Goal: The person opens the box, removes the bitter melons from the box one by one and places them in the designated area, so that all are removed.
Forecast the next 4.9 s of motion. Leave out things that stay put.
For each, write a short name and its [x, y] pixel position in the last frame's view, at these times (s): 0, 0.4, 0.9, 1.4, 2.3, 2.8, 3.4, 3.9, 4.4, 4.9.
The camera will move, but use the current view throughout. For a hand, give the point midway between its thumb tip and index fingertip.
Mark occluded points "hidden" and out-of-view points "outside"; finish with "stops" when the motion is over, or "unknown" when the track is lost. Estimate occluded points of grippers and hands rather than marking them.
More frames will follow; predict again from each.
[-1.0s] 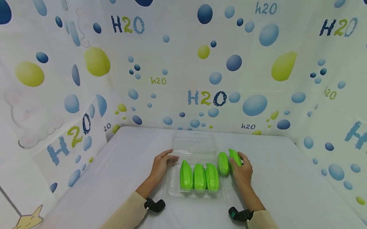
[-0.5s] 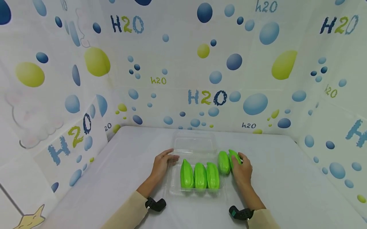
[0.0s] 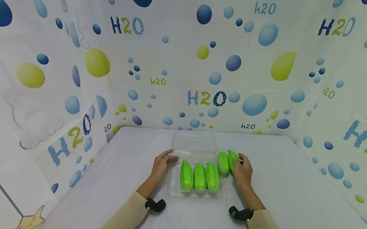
green bitter melon: [186, 175] [186, 175] [186, 175] [186, 175] [186, 175] [186, 175] [179, 171] stops
right hand: [233, 156] [231, 156] [233, 154] [225, 152] [193, 157] [182, 165] [175, 173] stops

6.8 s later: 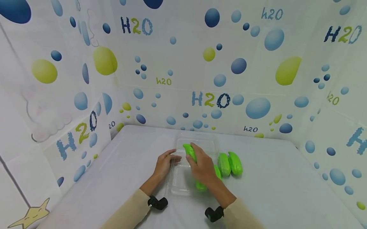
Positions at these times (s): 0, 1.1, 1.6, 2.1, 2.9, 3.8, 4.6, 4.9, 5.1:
green bitter melon: [190, 154] [207, 147] [216, 145] [228, 143] [242, 139] [245, 149] [242, 156] stops
right hand: [185, 149] [202, 142] [211, 141] [224, 139] [238, 136] [242, 146] [241, 150] stops

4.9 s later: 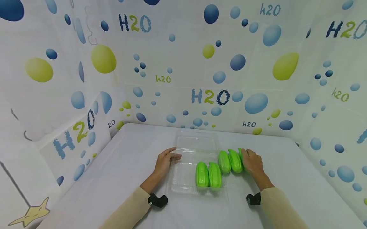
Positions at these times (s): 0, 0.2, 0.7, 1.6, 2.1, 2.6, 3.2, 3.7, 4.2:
green bitter melon: [202, 175] [202, 175] [202, 175] [202, 175] [202, 175] [202, 175] [200, 184] hidden hidden
right hand: [240, 151] [242, 149] [241, 148] [220, 149] [208, 151] [195, 158] [190, 171] stops

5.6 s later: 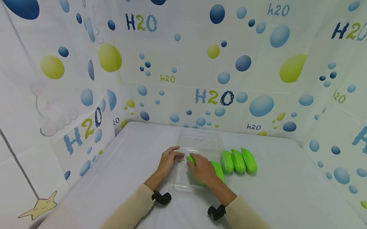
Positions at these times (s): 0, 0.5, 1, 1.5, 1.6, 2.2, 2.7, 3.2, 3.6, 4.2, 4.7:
green bitter melon: [192, 162] [196, 164] [197, 159] [198, 158] [198, 158] [208, 151] [217, 148] [225, 145] [231, 145] [248, 144] [257, 151]
right hand: [185, 158] [187, 152] [187, 154] [189, 152] [190, 152] [200, 146] [208, 144] [216, 141] [223, 141] [242, 140] [253, 141]

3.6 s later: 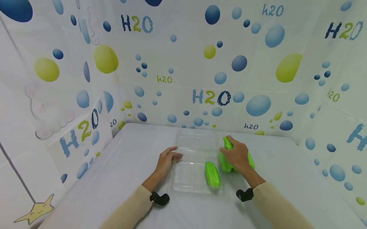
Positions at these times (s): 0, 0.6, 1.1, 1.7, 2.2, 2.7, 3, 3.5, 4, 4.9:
green bitter melon: [228, 145] [245, 143] [254, 151] [257, 157] [257, 160] [257, 162] stops
right hand: [221, 141] [239, 139] [250, 140] [252, 147] [254, 150] [252, 152] [254, 150] [236, 143] [211, 151] [203, 170]

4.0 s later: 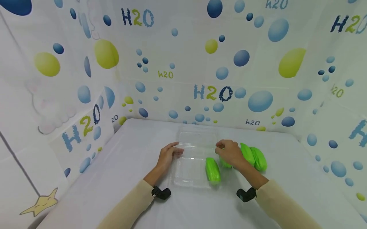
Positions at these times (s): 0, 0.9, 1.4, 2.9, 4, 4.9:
green bitter melon: [213, 170] [211, 168] [205, 165] [203, 164] [202, 154] [217, 144]
right hand: [212, 147] [204, 166] [202, 168] [201, 168] [197, 156] [212, 142]

